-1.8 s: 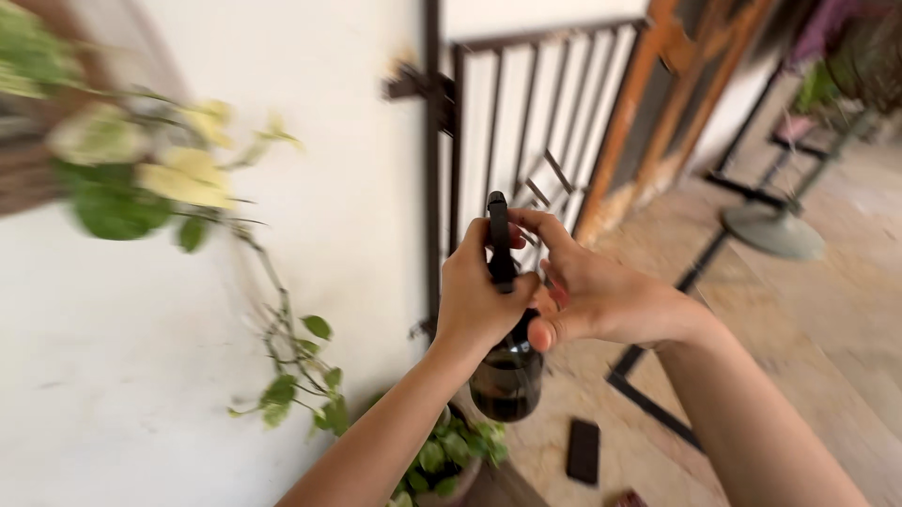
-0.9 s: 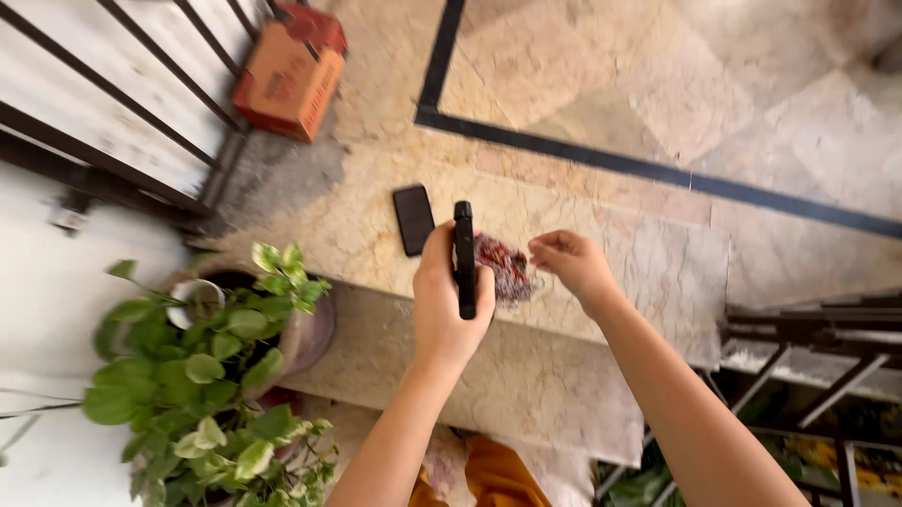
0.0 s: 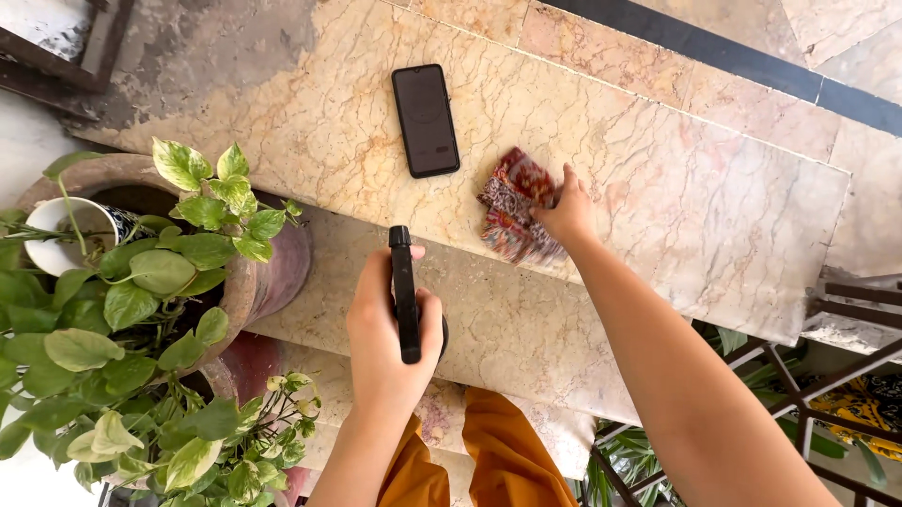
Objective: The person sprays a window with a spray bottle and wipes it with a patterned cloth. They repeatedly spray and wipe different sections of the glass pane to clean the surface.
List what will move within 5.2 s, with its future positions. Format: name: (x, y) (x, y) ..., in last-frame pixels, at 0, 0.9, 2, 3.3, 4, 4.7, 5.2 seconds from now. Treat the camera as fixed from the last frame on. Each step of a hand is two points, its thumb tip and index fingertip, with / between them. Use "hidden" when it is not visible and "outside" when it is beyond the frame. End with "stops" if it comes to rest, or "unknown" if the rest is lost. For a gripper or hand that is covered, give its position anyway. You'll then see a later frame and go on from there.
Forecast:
red floral patterned cloth: (519, 206) outside hidden hidden hidden hidden hidden

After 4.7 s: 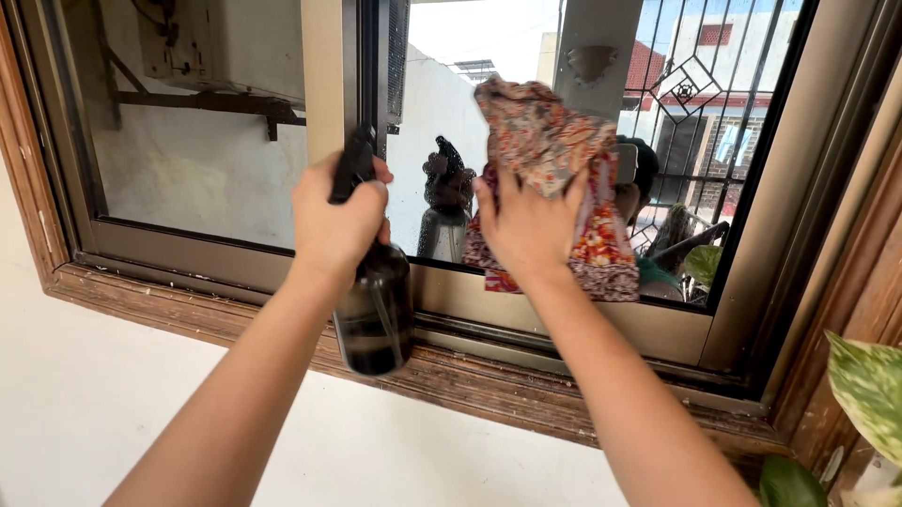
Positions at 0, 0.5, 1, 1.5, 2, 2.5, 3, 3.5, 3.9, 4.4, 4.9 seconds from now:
red floral patterned cloth: (552, 172) (462, 199) (523, 250) (678, 182) (535, 125) (432, 170) (437, 210) (452, 235) (489, 244) (446, 231) (438, 201)
left hand: (375, 189)/(384, 178) (367, 197)/(374, 183) (363, 203)/(372, 189) (363, 200)/(372, 190) (372, 197)/(379, 189) (357, 192)/(366, 184) (352, 187)/(359, 180) (348, 189)/(357, 182) (359, 181)/(364, 178) (361, 183)/(366, 178) (349, 194)/(356, 187)
right hand: (480, 178)/(505, 151) (396, 229)/(391, 208) (534, 271)/(520, 250) (629, 171)/(679, 115) (491, 128)/(509, 75) (382, 179)/(384, 154) (393, 249)/(385, 236) (445, 268)/(424, 253) (494, 273)/(469, 260) (403, 260)/(384, 246) (402, 213)/(401, 205)

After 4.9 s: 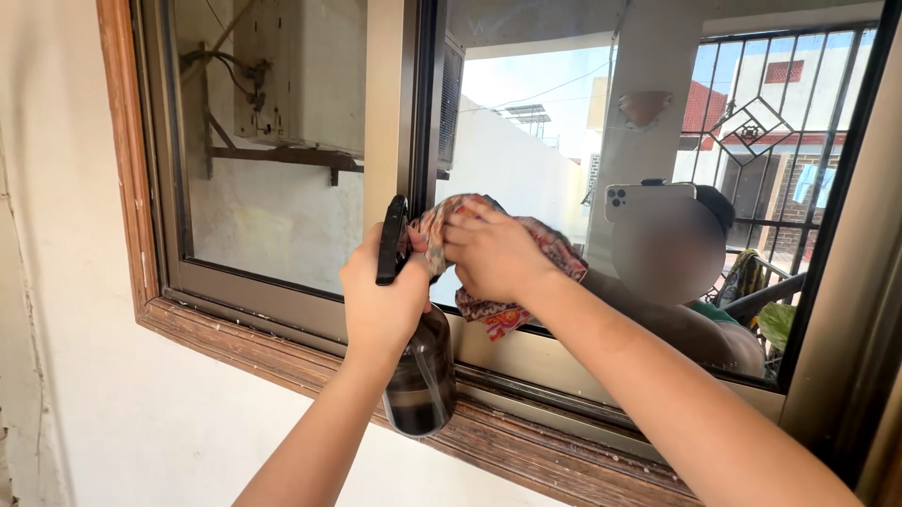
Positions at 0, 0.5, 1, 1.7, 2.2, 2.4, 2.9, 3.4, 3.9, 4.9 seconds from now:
dark spray bottle with black trigger: (420, 349) (418, 343) (434, 354) (434, 356) (447, 363) (442, 361) (421, 419) (459, 437) (476, 452) (533, 467)
red floral patterned cloth: (500, 253) (509, 135) (512, 275) (578, 162) (574, 208) (524, 265) (569, 318) (659, 352) (717, 361) (799, 306)
left hand: (414, 254)/(420, 246) (413, 251)/(419, 245) (431, 251)/(437, 246) (431, 258)/(435, 254) (439, 258)/(446, 252) (437, 259)/(442, 253) (429, 299)/(441, 292) (472, 309)/(481, 300) (492, 317)/(500, 310) (554, 337)/(558, 332)
right hand: (462, 266)/(460, 258) (484, 150)/(479, 116) (459, 319)/(455, 290) (585, 196)/(595, 187) (561, 247)/(573, 226) (532, 301)/(533, 279) (562, 354)/(563, 340) (683, 386)/(683, 372) (719, 419)/(763, 403) (769, 330)/(783, 283)

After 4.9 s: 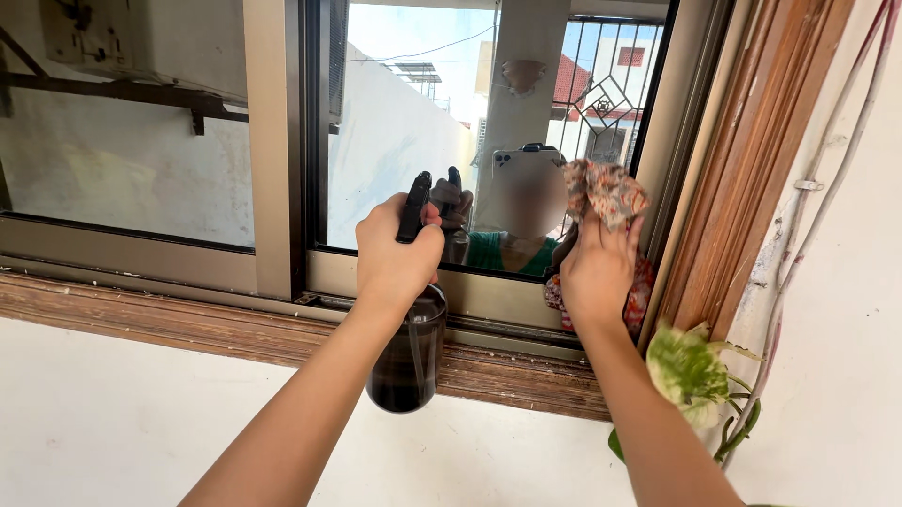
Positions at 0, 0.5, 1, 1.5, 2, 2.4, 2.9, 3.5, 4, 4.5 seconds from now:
dark spray bottle with black trigger: (410, 324) (410, 310) (425, 291) (494, 267) (471, 253) (388, 236) (369, 233) (373, 222) (362, 225) (358, 224)
red floral patterned cloth: (603, 218) (624, 202) (634, 154) (727, 145) (725, 121) (669, 89) (632, 80) (593, 74) (428, 81) (413, 109)
left hand: (430, 226)/(434, 225) (423, 211)/(432, 205) (439, 190)/(451, 185) (524, 163)/(529, 166) (491, 143)/(495, 144) (399, 134)/(401, 134) (365, 159)/(369, 147) (369, 149)/(374, 144) (355, 152)/(359, 147) (350, 157)/(353, 152)
right hand: (585, 236)/(596, 202) (599, 202)/(626, 162) (620, 174)/(633, 132) (721, 166)/(715, 163) (723, 128)/(700, 145) (654, 68)/(660, 51) (597, 50)/(629, 3) (558, 38)/outside (381, 71)/(389, 38) (374, 102)/(372, 86)

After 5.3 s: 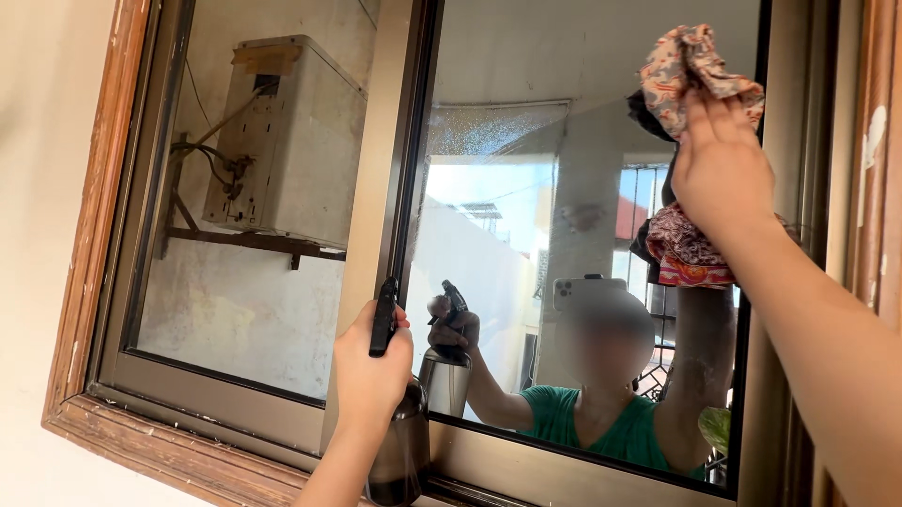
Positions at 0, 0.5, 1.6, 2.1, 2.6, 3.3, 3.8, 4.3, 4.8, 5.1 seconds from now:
dark spray bottle with black trigger: (400, 415) (406, 405) (390, 393) (386, 403) (399, 416) (426, 430) (425, 433) (405, 445) (417, 445) (419, 445)
red floral patterned cloth: (702, 141) (709, 139) (440, 187) (465, 266) (609, 185) (703, 190) (533, 212) (459, 296) (513, 377) (672, 280)
left hand: (399, 328)/(406, 323) (408, 312)/(414, 309) (385, 309)/(392, 304) (380, 322)/(385, 317) (389, 330)/(394, 324) (421, 335)/(425, 328) (419, 335)/(423, 325) (394, 346)/(397, 335) (406, 346)/(411, 337) (402, 345)/(405, 336)
right hand: (686, 136)/(693, 94) (683, 123)/(707, 81) (394, 188)/(402, 171) (457, 275)/(434, 253) (626, 218)/(598, 188) (688, 204)/(691, 153) (531, 239)/(523, 211) (461, 317)/(443, 306) (547, 381)/(514, 386) (656, 257)/(596, 256)

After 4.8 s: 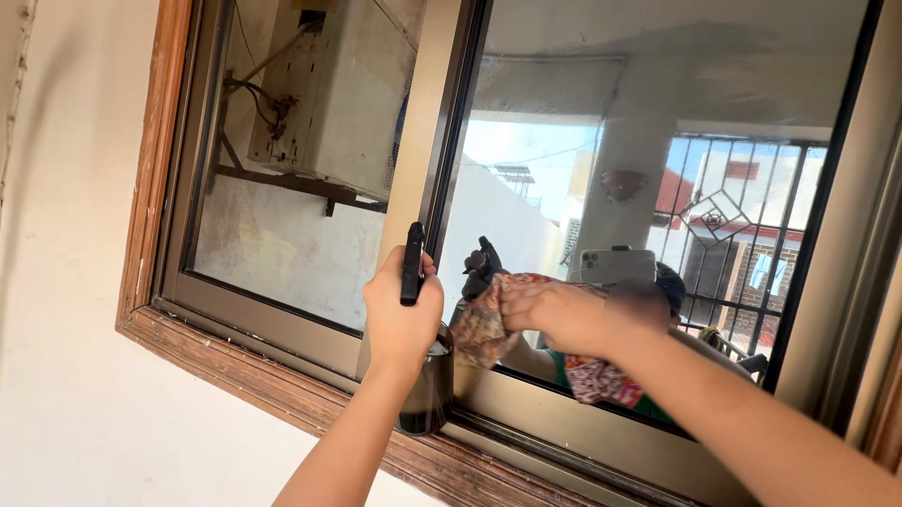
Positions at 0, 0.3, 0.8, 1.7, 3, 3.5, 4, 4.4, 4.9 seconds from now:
dark spray bottle with black trigger: (427, 359) (428, 360) (434, 364) (427, 363) (421, 374) (423, 379) (425, 379) (436, 364) (428, 366)
red floral patterned cloth: (514, 321) (670, 247) (664, 223) (475, 246) (647, 287) (718, 292) (660, 219) (543, 201) (471, 275)
left hand: (425, 277)/(430, 271) (422, 277)/(425, 270) (429, 284)/(433, 278) (427, 277)/(430, 273) (415, 293)/(419, 289) (417, 297)/(420, 293) (420, 295)/(424, 290) (431, 287)/(435, 285) (424, 289)/(427, 283)
right hand: (544, 327)/(514, 329) (658, 225)/(604, 219) (668, 250)/(661, 225) (440, 251)/(454, 236) (636, 299)/(640, 279) (695, 304)/(718, 260) (634, 233)/(660, 200) (529, 214)/(540, 184) (455, 275)/(447, 248)

